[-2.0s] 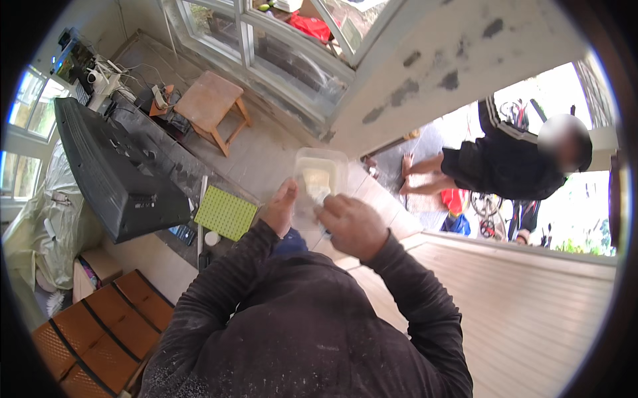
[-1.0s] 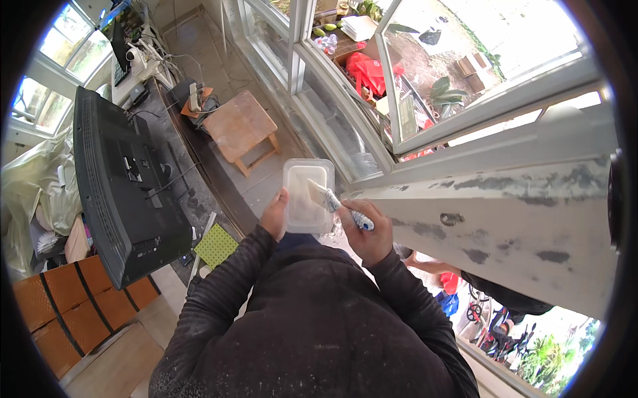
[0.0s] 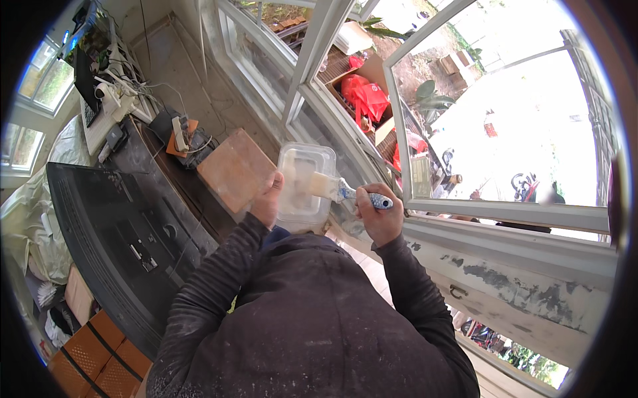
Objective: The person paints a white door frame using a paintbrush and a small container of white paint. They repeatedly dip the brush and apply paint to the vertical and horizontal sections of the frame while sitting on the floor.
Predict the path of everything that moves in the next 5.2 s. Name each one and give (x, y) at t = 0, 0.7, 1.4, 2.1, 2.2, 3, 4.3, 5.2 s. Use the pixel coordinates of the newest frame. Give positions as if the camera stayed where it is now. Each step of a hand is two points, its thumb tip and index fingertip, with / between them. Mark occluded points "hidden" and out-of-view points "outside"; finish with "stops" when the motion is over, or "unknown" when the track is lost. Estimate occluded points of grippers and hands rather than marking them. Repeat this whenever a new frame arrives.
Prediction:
clear plastic paint container: (304, 183) (316, 182) (325, 190) (335, 189) (333, 190) (353, 186) (347, 179) (348, 176)
blue and white paintbrush: (349, 194) (371, 202) (382, 213) (413, 226) (417, 228) (462, 281) (469, 258) (506, 251)
left hand: (277, 175)/(286, 174) (289, 169)/(305, 173) (301, 176)/(311, 175) (308, 175)/(320, 172) (308, 174)/(320, 172) (351, 160)/(357, 171) (345, 154)/(352, 169) (345, 152)/(351, 168)
right hand: (361, 192)/(360, 194) (382, 201)/(382, 202) (396, 212)/(395, 216) (425, 227)/(423, 230) (425, 230)/(422, 232) (458, 283)/(465, 288) (471, 263)/(474, 267) (511, 265)/(512, 272)

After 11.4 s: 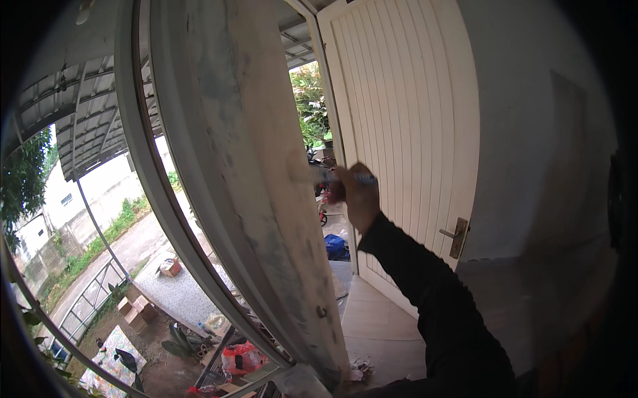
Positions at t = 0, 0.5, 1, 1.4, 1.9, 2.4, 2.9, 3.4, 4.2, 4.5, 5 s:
blue and white paintbrush: (329, 176) (327, 64) (359, 280) (339, 91) (348, 277) (348, 238) (338, 140) (349, 267) (339, 209) (344, 229) (336, 173)
right hand: (339, 168)/(342, 176) (334, 65)/(335, 72) (359, 263)/(363, 267) (347, 98)/(348, 107) (353, 262)/(358, 266) (360, 232)/(362, 238) (357, 141)/(357, 154) (355, 254)/(360, 261) (343, 202)/(348, 212) (359, 218)/(361, 228) (352, 172)/(347, 178)

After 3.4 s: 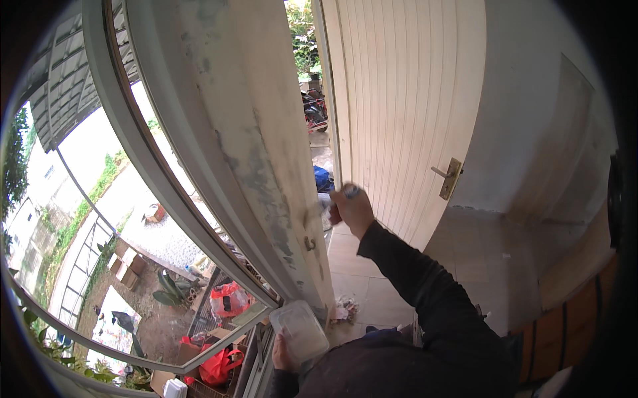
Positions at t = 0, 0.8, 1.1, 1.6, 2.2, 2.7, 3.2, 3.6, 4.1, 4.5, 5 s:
clear plastic paint container: (300, 331) (301, 331) (302, 330) (300, 332) (303, 328) (306, 334) (309, 330) (313, 326) (318, 318) (326, 309) (323, 326)
blue and white paintbrush: (329, 204) (320, 142) (325, 162) (319, 101) (320, 187) (347, 221) (345, 271) (332, 206) (334, 211) (356, 267) (316, 323)
left hand: (277, 335)/(287, 325) (278, 335)/(287, 325) (279, 335)/(289, 325) (277, 337)/(287, 326) (279, 332)/(290, 322) (281, 340)/(290, 330) (285, 335)/(293, 325) (292, 332)/(298, 324) (299, 323)/(302, 317) (303, 311)/(310, 305) (302, 327)/(310, 321)
right hand: (334, 191)/(340, 198) (324, 134)/(330, 145) (341, 152)/(343, 163) (336, 101)/(331, 107) (324, 177)/(324, 184) (355, 211)/(354, 216) (342, 261)/(343, 265) (347, 205)/(341, 207) (344, 210)/(341, 213) (359, 261)/(363, 262) (315, 321)/(321, 319)

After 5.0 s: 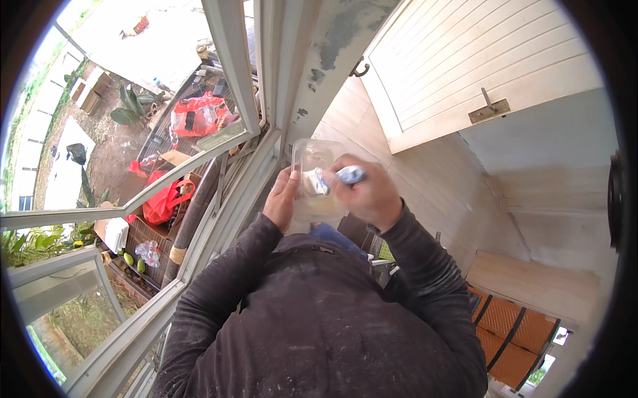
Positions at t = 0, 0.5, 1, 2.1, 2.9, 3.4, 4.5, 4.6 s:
clear plastic paint container: (318, 181) (301, 189) (302, 178) (283, 173) (271, 184) (273, 187) (264, 195) (263, 197)
blue and white paintbrush: (330, 179) (326, 179) (358, 164) (354, 111) (353, 109) (421, 29) (358, 97) (359, 88)
left hand: (293, 173)/(302, 167) (275, 178)/(288, 170) (275, 172)/(284, 163) (258, 169)/(268, 162) (244, 184)/(253, 174) (245, 189)/(255, 177) (237, 196)/(246, 185) (236, 198)/(245, 186)
right hand: (330, 176)/(336, 176) (332, 171)/(338, 175) (361, 156)/(367, 163) (361, 107)/(357, 109) (362, 101)/(358, 105) (436, 44)/(428, 42) (363, 91)/(361, 95) (365, 83)/(362, 88)

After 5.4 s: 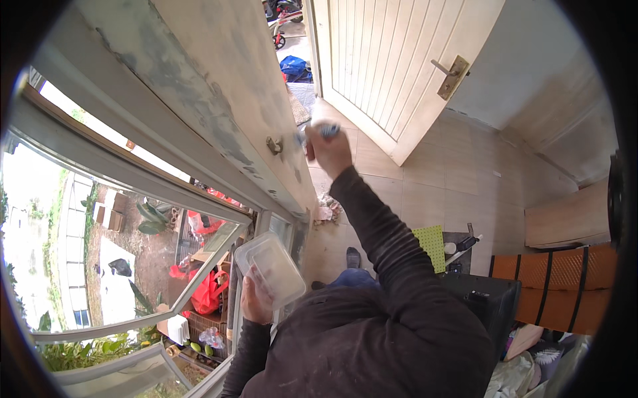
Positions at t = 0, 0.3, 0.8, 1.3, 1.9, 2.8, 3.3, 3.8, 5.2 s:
clear plastic paint container: (270, 271) (276, 271) (272, 274) (270, 275) (270, 276) (267, 278) (269, 278) (269, 278) (291, 249)
blue and white paintbrush: (308, 134) (312, 99) (317, 141) (323, 187) (317, 180) (320, 196) (303, 133) (317, 153) (327, 189)
left hand: (245, 279)/(256, 265) (250, 278)/(262, 265) (246, 281)/(259, 267) (244, 280)/(256, 267) (244, 281)/(258, 268) (242, 284)/(255, 271) (244, 284)/(257, 270) (243, 285)/(255, 271) (267, 250)/(276, 244)
right hand: (310, 129)/(310, 143) (334, 95)/(321, 100) (332, 136)/(326, 142) (322, 178)/(321, 183) (324, 173)/(319, 176) (322, 187)/(320, 192) (330, 132)/(317, 136) (319, 147)/(317, 153) (328, 184)/(327, 188)

